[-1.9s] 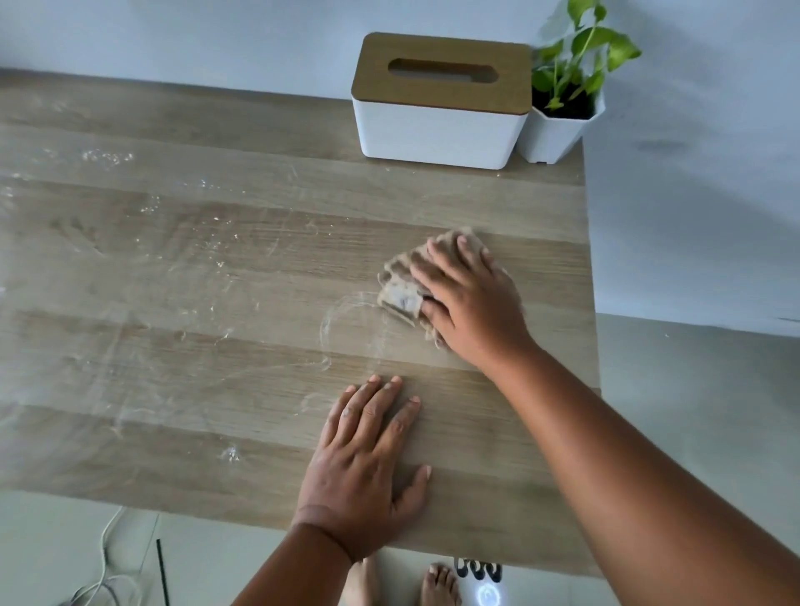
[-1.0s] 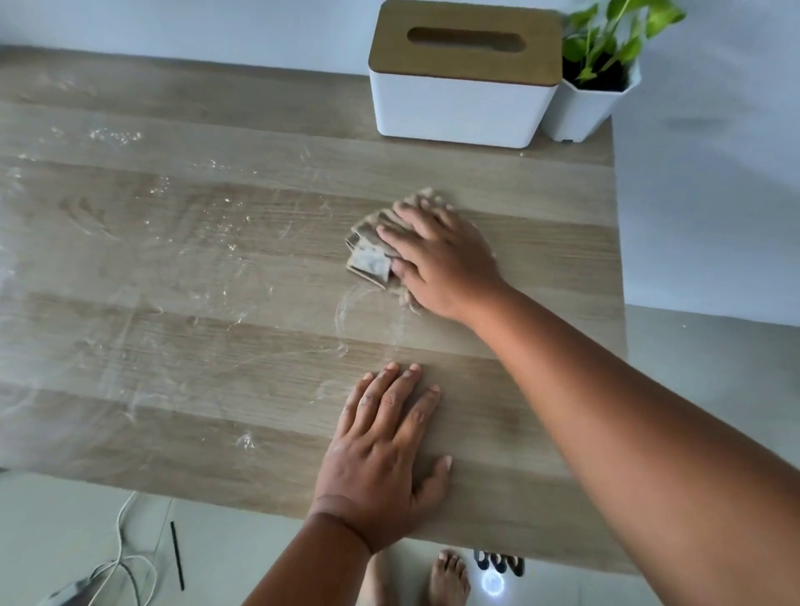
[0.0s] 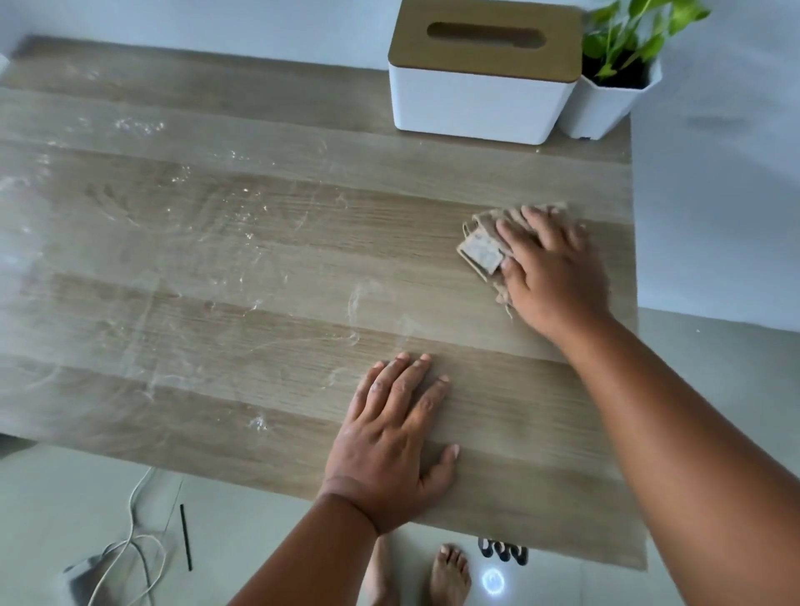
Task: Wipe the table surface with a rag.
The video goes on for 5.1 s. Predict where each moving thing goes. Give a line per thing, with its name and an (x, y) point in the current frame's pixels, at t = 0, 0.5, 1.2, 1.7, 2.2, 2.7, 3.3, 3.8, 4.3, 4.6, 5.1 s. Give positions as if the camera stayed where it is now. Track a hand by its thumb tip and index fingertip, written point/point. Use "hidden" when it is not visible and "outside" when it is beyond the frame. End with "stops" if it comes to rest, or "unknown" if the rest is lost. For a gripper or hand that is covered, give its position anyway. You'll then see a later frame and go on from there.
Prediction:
beige cleaning rag: (522, 254) (506, 346) (485, 363) (489, 413) (496, 418) (495, 412) (346, 406) (349, 408) (320, 343) (375, 340) (356, 278)
left hand: (450, 444)/(438, 377) (449, 445)/(432, 375) (444, 446)/(424, 373) (437, 448)/(428, 378) (435, 448)/(429, 374) (572, 415)/(566, 350) (442, 400)/(397, 335) (437, 448)/(409, 375) (401, 331)/(348, 285) (428, 369)/(430, 315) (416, 289)/(395, 237)
right hand: (507, 261)/(505, 227) (508, 367)/(486, 326) (465, 383)/(464, 340) (534, 431)/(539, 386) (581, 422)/(579, 380) (588, 426)/(580, 385) (528, 404)/(528, 364) (487, 348)/(505, 309) (481, 347)/(513, 305) stops

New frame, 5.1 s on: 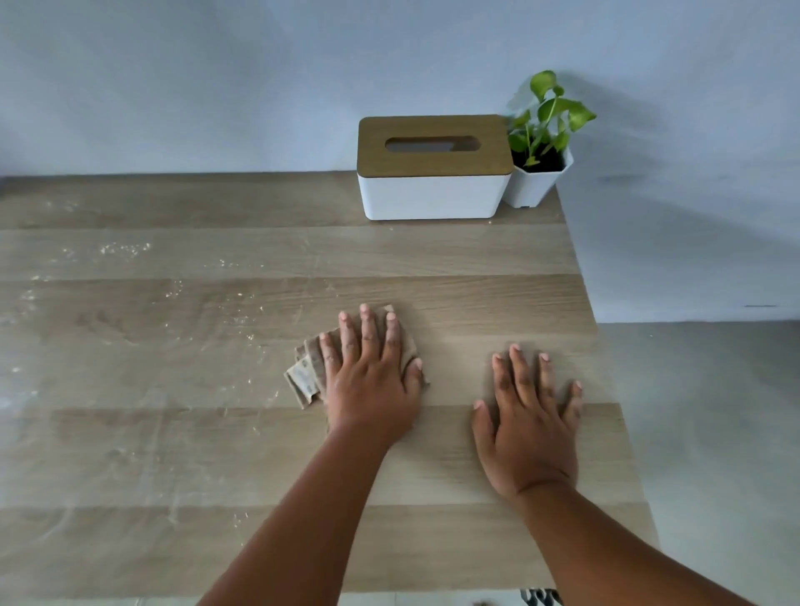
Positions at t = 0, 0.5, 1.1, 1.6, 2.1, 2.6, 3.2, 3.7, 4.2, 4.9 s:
beige cleaning rag: (356, 360) (322, 399) (359, 312) (315, 268) (328, 299) (386, 398) (361, 274) (379, 272) (358, 390) (376, 323)
left hand: (414, 361)/(385, 316) (382, 416)/(357, 370) (394, 336)/(400, 302) (359, 270)/(349, 238) (380, 310)/(361, 270) (432, 445)/(436, 386) (409, 280)/(387, 245) (414, 287)/(422, 260) (413, 418)/(401, 370) (424, 332)/(415, 295)

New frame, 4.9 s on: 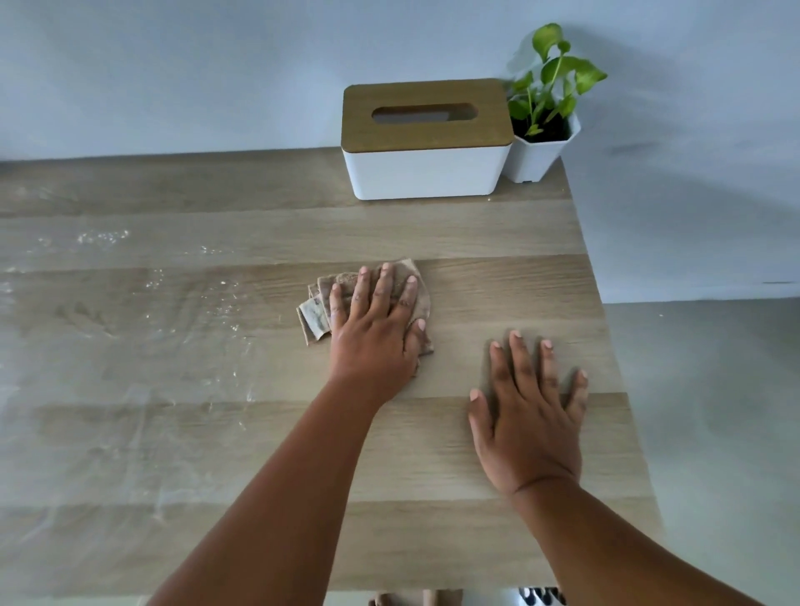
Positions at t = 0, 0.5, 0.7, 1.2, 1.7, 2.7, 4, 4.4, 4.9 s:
beige cleaning rag: (368, 310) (360, 420) (351, 462) (241, 540) (158, 482) (222, 410) (179, 400) (230, 357) (163, 342)
left hand: (418, 319)/(409, 280) (412, 444)/(407, 390) (401, 493)/(401, 434) (290, 572)/(295, 508) (243, 492)/(207, 432) (275, 442)/(274, 386) (219, 431)/(223, 379) (278, 383)/(281, 333) (219, 342)/(198, 304)
right hand: (481, 391)/(502, 344) (478, 392)/(495, 354) (484, 405)/(493, 376) (396, 411)/(406, 375) (364, 393)/(405, 355) stops

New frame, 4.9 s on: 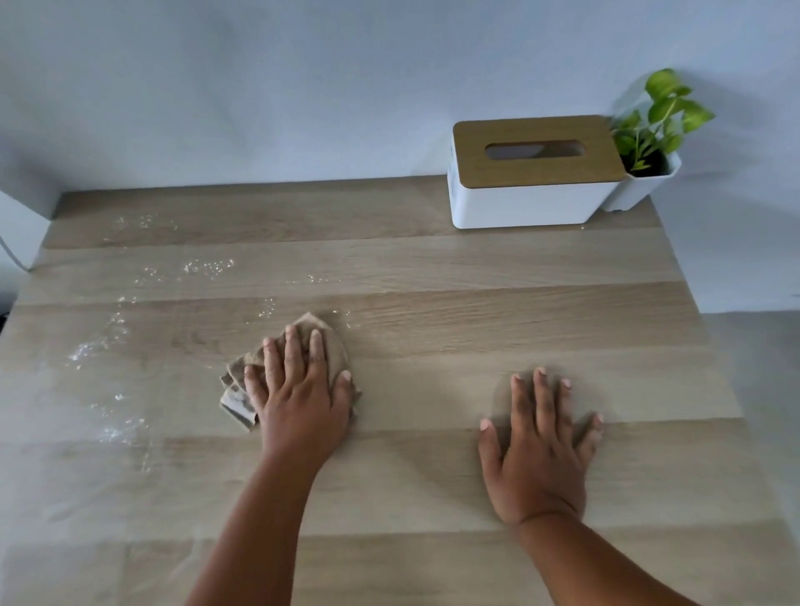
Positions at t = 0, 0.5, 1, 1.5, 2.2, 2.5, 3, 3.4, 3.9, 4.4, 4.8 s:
beige cleaning rag: (288, 372) (323, 390) (346, 335) (277, 391) (294, 353) (280, 295) (334, 404) (291, 261) (374, 277) (353, 238) (354, 388)
left hand: (343, 371)/(313, 333) (355, 424)/(363, 379) (403, 352)/(385, 308) (322, 415)/(313, 368) (324, 385)/(329, 344) (332, 296)/(307, 260) (368, 445)/(376, 397) (337, 258)/(317, 228) (399, 309)/(406, 274) (397, 244)/(387, 213) (398, 428)/(397, 377)

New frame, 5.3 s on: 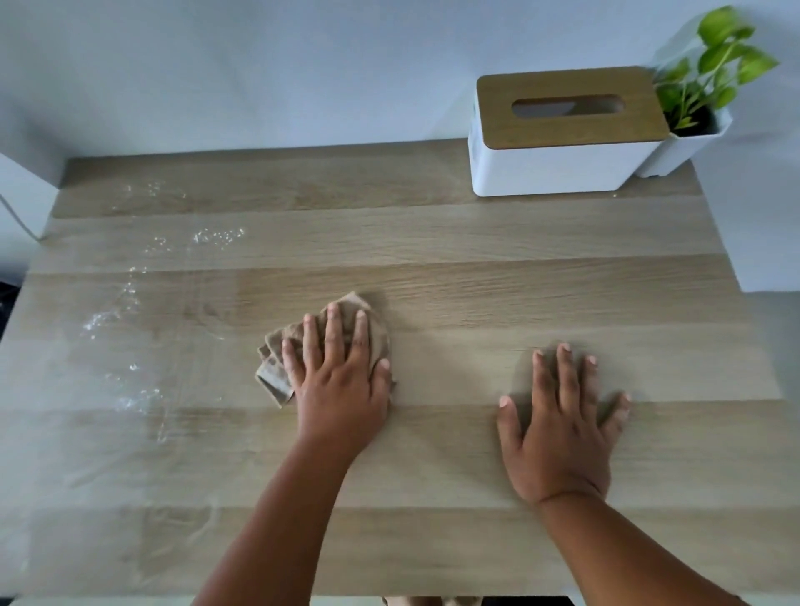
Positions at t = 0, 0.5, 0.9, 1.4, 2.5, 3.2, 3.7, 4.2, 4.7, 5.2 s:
beige cleaning rag: (325, 352) (401, 359) (399, 421) (329, 512) (164, 445) (159, 480) (239, 434) (95, 519) outside (1, 545)
left hand: (381, 363)/(358, 316) (454, 396)/(447, 344) (451, 457)/(442, 403) (381, 551)/(378, 490) (240, 457)/(210, 402) (211, 507)/(204, 453) (290, 467)/(289, 410) (139, 547)/(145, 491) (46, 486)/(39, 437) (64, 522)/(28, 489)
right hand: (510, 402)/(545, 358) (510, 400)/(545, 358) (506, 406)/(540, 357) (444, 468)/(432, 441) (338, 416)/(371, 366) stops

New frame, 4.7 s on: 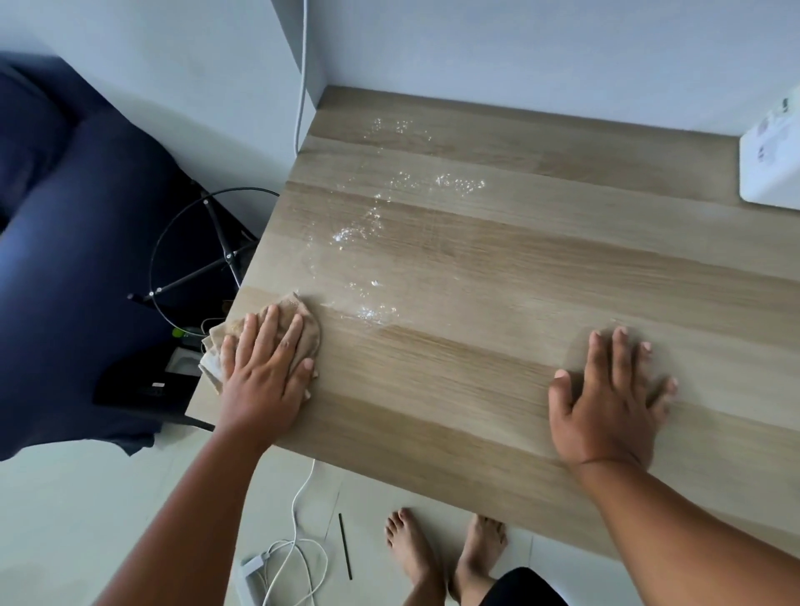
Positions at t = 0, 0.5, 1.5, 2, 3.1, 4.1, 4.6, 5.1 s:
beige cleaning rag: (261, 347) (266, 398) (313, 380) (285, 316) (341, 348) (377, 344) (358, 308) (407, 348)
left hand: (304, 362)/(295, 320) (311, 396)/(283, 360) (361, 393)/(354, 350) (330, 305)/(312, 272) (379, 379)/(380, 333) (417, 389)/(418, 337) (407, 303)/(379, 268) (435, 385)/(448, 345)

